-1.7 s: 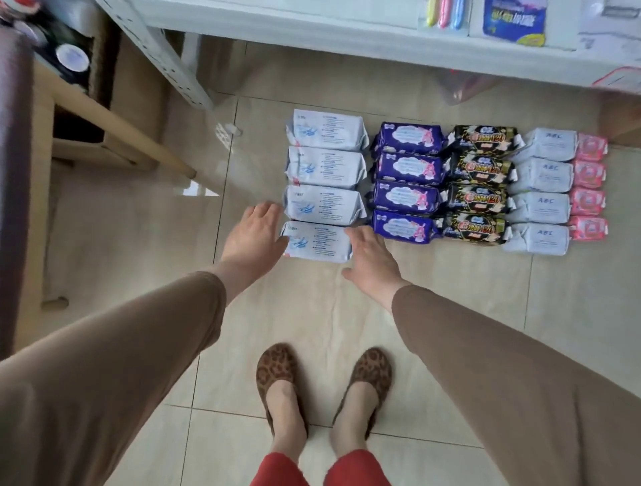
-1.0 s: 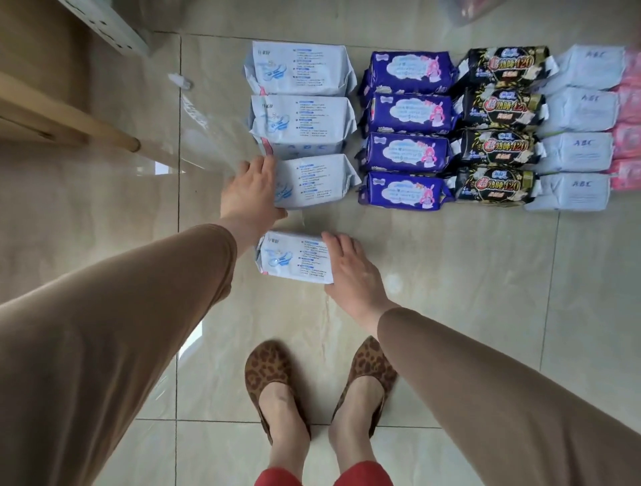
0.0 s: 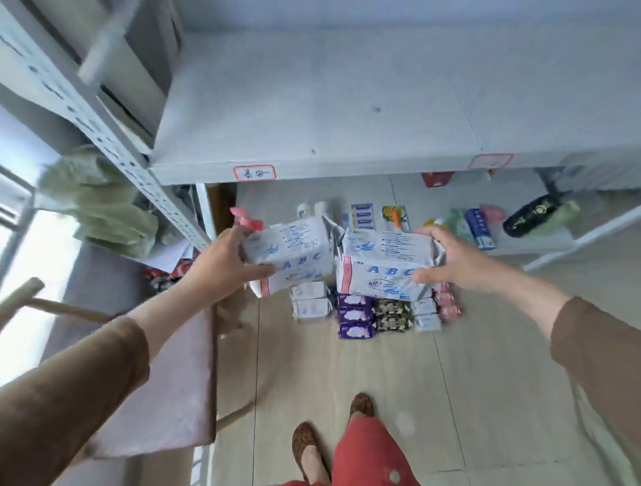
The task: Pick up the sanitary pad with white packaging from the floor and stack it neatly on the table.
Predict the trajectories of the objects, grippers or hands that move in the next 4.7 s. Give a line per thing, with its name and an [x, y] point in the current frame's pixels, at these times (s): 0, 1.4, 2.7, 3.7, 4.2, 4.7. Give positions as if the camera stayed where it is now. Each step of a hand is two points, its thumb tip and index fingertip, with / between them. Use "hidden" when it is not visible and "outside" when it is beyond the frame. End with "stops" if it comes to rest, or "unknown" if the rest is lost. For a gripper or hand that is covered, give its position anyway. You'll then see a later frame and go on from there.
white sanitary pad pack: [387, 264] [306, 66] [292, 26] hidden hidden hidden
white sanitary pad pack: [289, 253] [287, 7] outside stops
left hand: [278, 271]/[257, 234] [271, 14]/outside [257, 68]/[254, 51] [280, 283]/[281, 268] [292, 322]/[288, 304] [301, 298]/[296, 280]
right hand: [410, 280]/[410, 235] [321, 59]/[329, 26] [316, 37]/[317, 12] [334, 272]/[333, 258] [329, 319]/[331, 301] [323, 319]/[323, 301]

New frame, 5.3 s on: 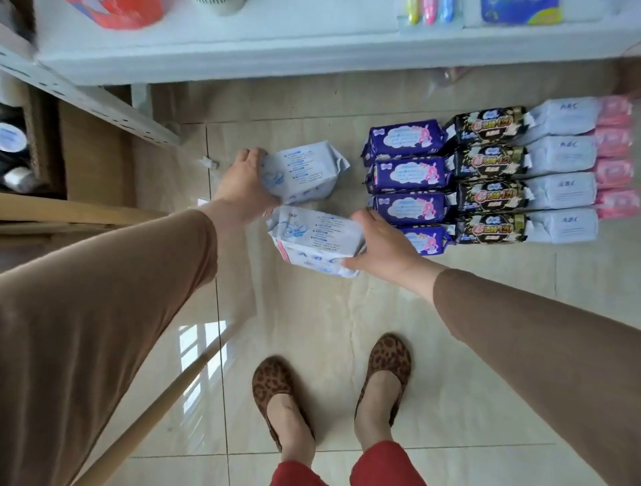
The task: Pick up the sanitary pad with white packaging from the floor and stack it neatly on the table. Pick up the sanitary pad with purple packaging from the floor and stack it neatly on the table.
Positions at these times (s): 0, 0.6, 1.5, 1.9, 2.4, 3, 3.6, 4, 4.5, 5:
purple sanitary pad pack: [425, 240] [425, 240] [425, 240] [425, 240] [425, 240] [425, 240] [425, 240] [425, 240] [425, 240] [412, 244]

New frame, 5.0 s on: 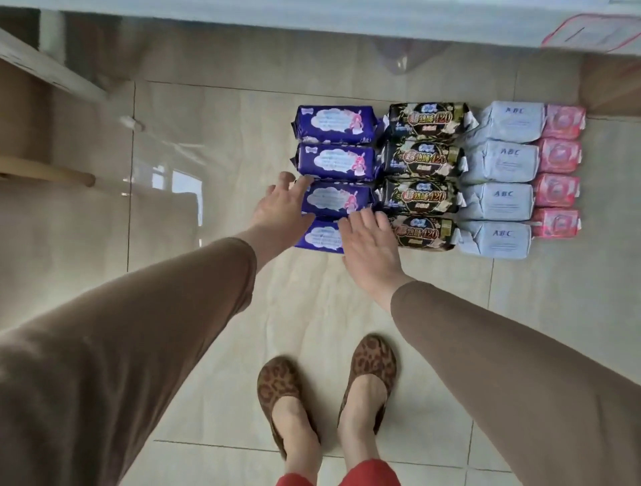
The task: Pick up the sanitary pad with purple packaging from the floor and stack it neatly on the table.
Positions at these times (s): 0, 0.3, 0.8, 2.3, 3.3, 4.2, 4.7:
purple sanitary pad pack: [325, 236] [311, 256] [558, 237] hidden hidden hidden hidden
purple sanitary pad pack: [335, 198] [336, 201] [114, 31] hidden hidden hidden hidden
left hand: [309, 215]/[308, 179] [311, 220]/[309, 190] [79, 173]/[26, 32] unknown
right hand: [350, 241]/[346, 227] [338, 260]/[331, 247] outside unknown

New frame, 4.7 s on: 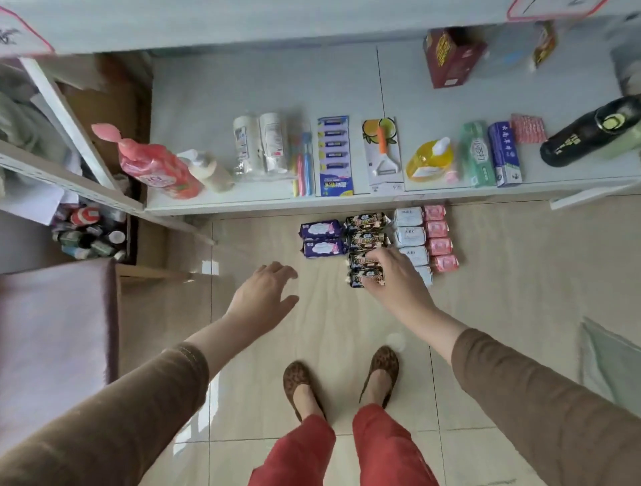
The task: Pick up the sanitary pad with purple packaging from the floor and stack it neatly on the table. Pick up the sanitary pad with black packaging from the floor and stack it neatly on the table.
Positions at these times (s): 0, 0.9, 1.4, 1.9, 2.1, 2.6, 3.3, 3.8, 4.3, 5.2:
purple sanitary pad pack: [324, 248] [319, 250] [322, 278] [432, 245] [589, 127] outside outside outside outside outside
purple sanitary pad pack: [322, 229] [324, 228] [305, 243] [291, 186] outside outside outside outside stops
left hand: [297, 295]/[296, 274] [314, 239]/[312, 220] [297, 256]/[287, 243] [264, 210]/[245, 162] [238, 18]/outside outside outside outside outside [431, 148]/[419, 121]
right hand: [366, 278]/[368, 258] [334, 256]/[334, 247] [335, 285]/[339, 271] [463, 251]/[466, 195] outside outside outside outside outside [567, 135]/[560, 90]

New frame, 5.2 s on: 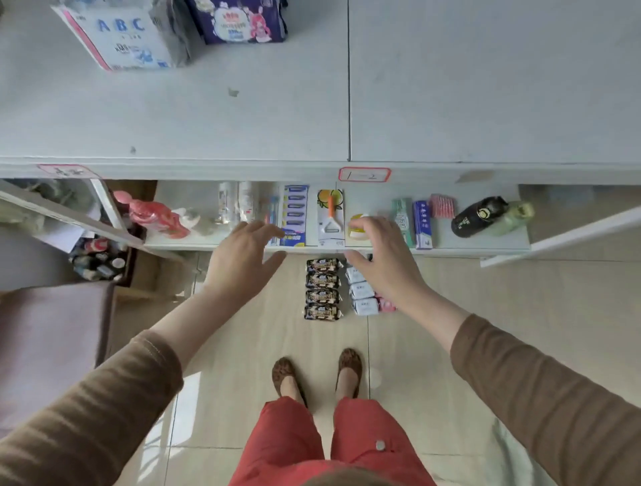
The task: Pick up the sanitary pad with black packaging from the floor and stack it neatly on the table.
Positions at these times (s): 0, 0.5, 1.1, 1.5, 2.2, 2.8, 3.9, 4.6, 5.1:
black sanitary pad pack: [322, 313] [322, 313] [323, 314] [317, 322] [329, 310] [355, 141] outside outside outside
black sanitary pad pack: [322, 297] [322, 297] [323, 299] [325, 297] [281, 284] [258, 106] outside outside outside
left hand: [282, 251]/[281, 236] [294, 344]/[293, 327] [313, 311]/[308, 295] [315, 307]/[312, 293] [277, 305]/[265, 291] [243, 124]/[227, 92] outside outside [305, 15]/[301, 4]
right hand: [350, 250]/[351, 227] [344, 343]/[347, 325] [335, 327]/[337, 308] [328, 331]/[329, 319] [339, 330]/[352, 303] [379, 153]/[400, 119] [368, 1]/outside outside [378, 37]/[387, 17]

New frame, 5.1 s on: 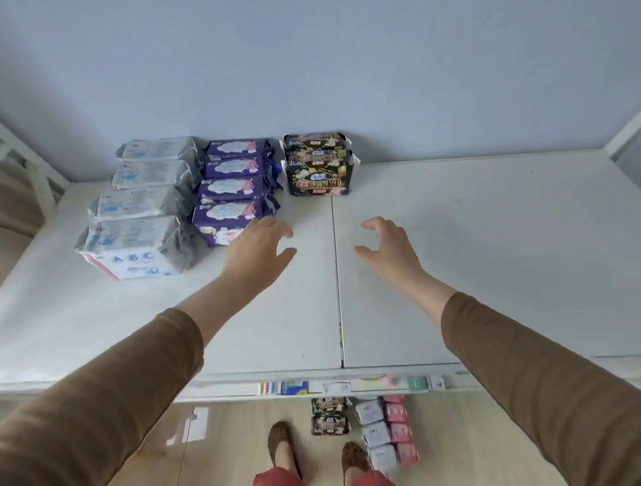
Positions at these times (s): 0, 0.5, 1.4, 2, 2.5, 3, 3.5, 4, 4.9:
black sanitary pad pack: [330, 425] [330, 425] [330, 425] [327, 438] outside outside [390, 363] [368, 233] [322, 216]
black sanitary pad pack: [330, 405] [330, 405] [330, 405] [332, 408] [319, 456] outside [287, 322] [324, 191] [317, 176]
left hand: [293, 245]/[289, 234] [305, 426]/[304, 407] [317, 474]/[310, 452] [322, 421]/[320, 396] [313, 474]/[305, 456] outside [273, 332]/[261, 306] [303, 201]/[301, 179] [284, 197]/[287, 178]
right hand: [359, 247]/[365, 227] [379, 440]/[380, 408] [357, 473]/[357, 448] [338, 449]/[338, 432] outside/[362, 482] outside/[376, 483] [420, 379]/[427, 344] [389, 245]/[394, 221] [340, 224]/[355, 203]

